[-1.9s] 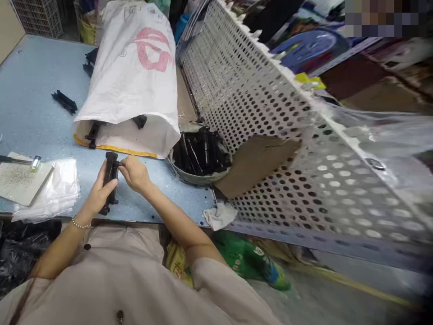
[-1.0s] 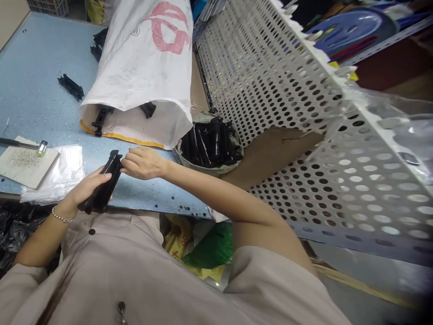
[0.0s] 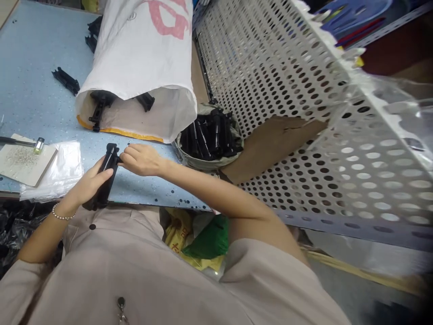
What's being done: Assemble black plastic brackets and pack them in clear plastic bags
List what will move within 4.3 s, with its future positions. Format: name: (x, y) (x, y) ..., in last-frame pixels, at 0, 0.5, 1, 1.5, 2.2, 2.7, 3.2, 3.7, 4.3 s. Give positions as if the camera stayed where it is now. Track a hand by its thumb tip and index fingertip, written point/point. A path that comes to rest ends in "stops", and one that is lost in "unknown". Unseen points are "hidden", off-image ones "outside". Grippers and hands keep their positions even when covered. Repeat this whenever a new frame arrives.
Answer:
black plastic bracket: (105, 176) (104, 167) (95, 163) (113, 169) (128, 173) stops
black plastic bracket: (98, 113) (98, 113) (98, 113) (97, 114) (99, 154) (92, 155) (110, 175) (111, 179) (111, 179)
black plastic bracket: (145, 101) (145, 101) (145, 101) (145, 101) (145, 101) (145, 101) (144, 101) (113, 147) (110, 154)
left hand: (112, 167)/(116, 154) (110, 164)/(104, 144) (100, 155)/(98, 141) (112, 165)/(109, 168) (104, 148)/(104, 143) (93, 142)/(97, 144) (107, 163)/(103, 170) (121, 141)/(113, 130) (118, 156)/(106, 133)
right hand: (117, 166)/(124, 162) (111, 154)/(116, 154) (102, 182)/(107, 181) (97, 121)/(105, 128) (112, 143)/(115, 142) (100, 183)/(104, 177) (146, 97)/(146, 97) (128, 158)/(124, 160) (122, 139)/(119, 156)

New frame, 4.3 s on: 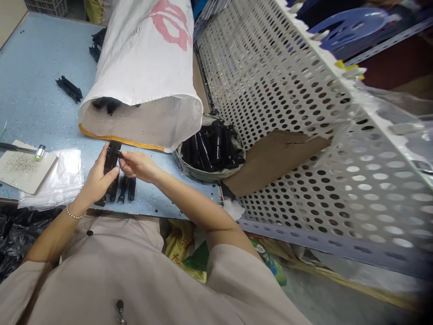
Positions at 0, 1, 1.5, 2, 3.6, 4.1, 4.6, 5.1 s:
black plastic bracket: (110, 165) (96, 168) (98, 169) (108, 180) stops
black plastic bracket: hidden hidden hidden hidden (92, 167) (87, 166) (101, 184) (113, 181)
black plastic bracket: hidden hidden hidden hidden hidden hidden (115, 126) (104, 140)
left hand: (118, 167)/(107, 143) (105, 157)/(103, 148) unknown
right hand: (122, 150)/(120, 166) (106, 183)/(108, 176) (101, 197)/(101, 189) (124, 99)/(122, 95) (101, 195)/(104, 186) unknown

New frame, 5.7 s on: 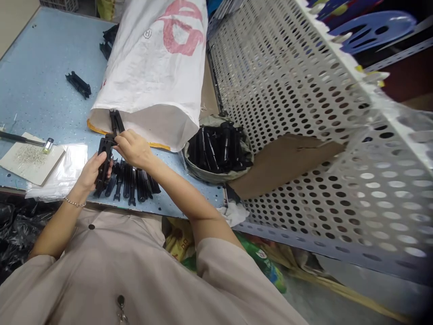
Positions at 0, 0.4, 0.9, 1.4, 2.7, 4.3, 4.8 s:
black plastic bracket: (149, 183) (149, 183) (150, 170) (162, 172) stops
black plastic bracket: (110, 183) (110, 183) (110, 183) (110, 183) (110, 183) (120, 179) (106, 173)
black plastic bracket: (104, 165) (102, 163) (105, 174) (110, 182) (98, 167) hidden hidden
left hand: (108, 150)/(111, 155) (100, 146)/(107, 153) (100, 162)/(108, 170) (91, 169)/(92, 174) (65, 178)/(69, 162) unknown
right hand: (112, 145)/(112, 141) (103, 181)/(106, 176) (149, 174)/(145, 160) (123, 185)/(118, 178) (96, 178)/(92, 185) (126, 181)/(131, 180) (111, 178)/(108, 177)

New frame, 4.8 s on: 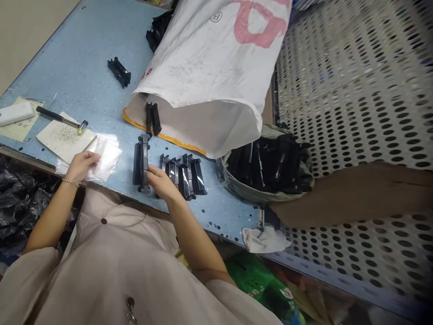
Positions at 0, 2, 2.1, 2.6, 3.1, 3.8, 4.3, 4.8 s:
black plastic bracket: (167, 169) (161, 174) (156, 173) (138, 162) (118, 149) (110, 170) (61, 203) hidden
clear plastic bag: hidden (97, 157) (97, 157) (102, 156) (98, 156) (108, 167) (62, 200) hidden
right hand: (140, 170)/(135, 169) (163, 184)/(169, 179) (160, 182)/(163, 175) (136, 173)/(133, 171) (118, 161)/(117, 160) (113, 176)/(112, 177) (149, 177)/(145, 171) (178, 185)/(182, 182)

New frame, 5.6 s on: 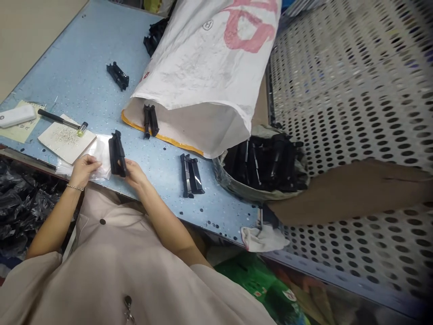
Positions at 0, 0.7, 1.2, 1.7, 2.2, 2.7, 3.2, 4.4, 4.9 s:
black plastic bracket: (191, 175) (191, 175) (191, 175) (187, 175) (163, 172) (113, 152) (115, 174) (67, 200) hidden
black plastic bracket: (117, 154) (118, 170) hidden hidden hidden hidden hidden hidden hidden
clear plastic bag: (99, 157) (116, 168) hidden hidden hidden hidden hidden hidden hidden
clear plastic bag: hidden hidden (97, 157) (97, 157) (101, 154) (97, 156) (104, 156) (75, 192) hidden
left hand: (103, 163)/(95, 162) (110, 183)/(123, 166) (29, 207)/(28, 210) (58, 198)/(53, 201) (110, 160)/(105, 162) (100, 157)/(96, 158) (93, 160)/(100, 146) (77, 222)/(82, 217) outside
right hand: (116, 161)/(117, 164) (119, 176)/(120, 171) (159, 173)/(156, 167) (188, 178)/(189, 181) (162, 177)/(158, 176) (112, 156)/(112, 159) (117, 178)/(114, 180) (100, 189)/(96, 177) (104, 183)/(99, 174)

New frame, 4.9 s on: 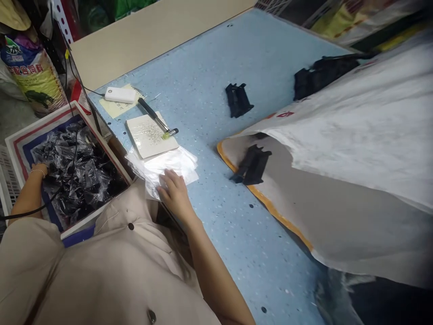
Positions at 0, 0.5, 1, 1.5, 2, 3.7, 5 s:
black plastic bracket: (251, 166) (251, 166) (261, 154) (232, 199) (226, 185) (208, 213) (208, 213)
black plastic bracket: (238, 99) (238, 99) (238, 99) (238, 99) (238, 99) (201, 129) (206, 173)
black plastic bracket: hidden hidden hidden hidden hidden (271, 159) (294, 184)
right hand: (159, 187)/(158, 176) (158, 185)/(157, 174) (266, 164)/(272, 162) (298, 209)/(274, 207) (246, 210)/(234, 213) (275, 166)/(268, 157) (229, 191)/(218, 194)

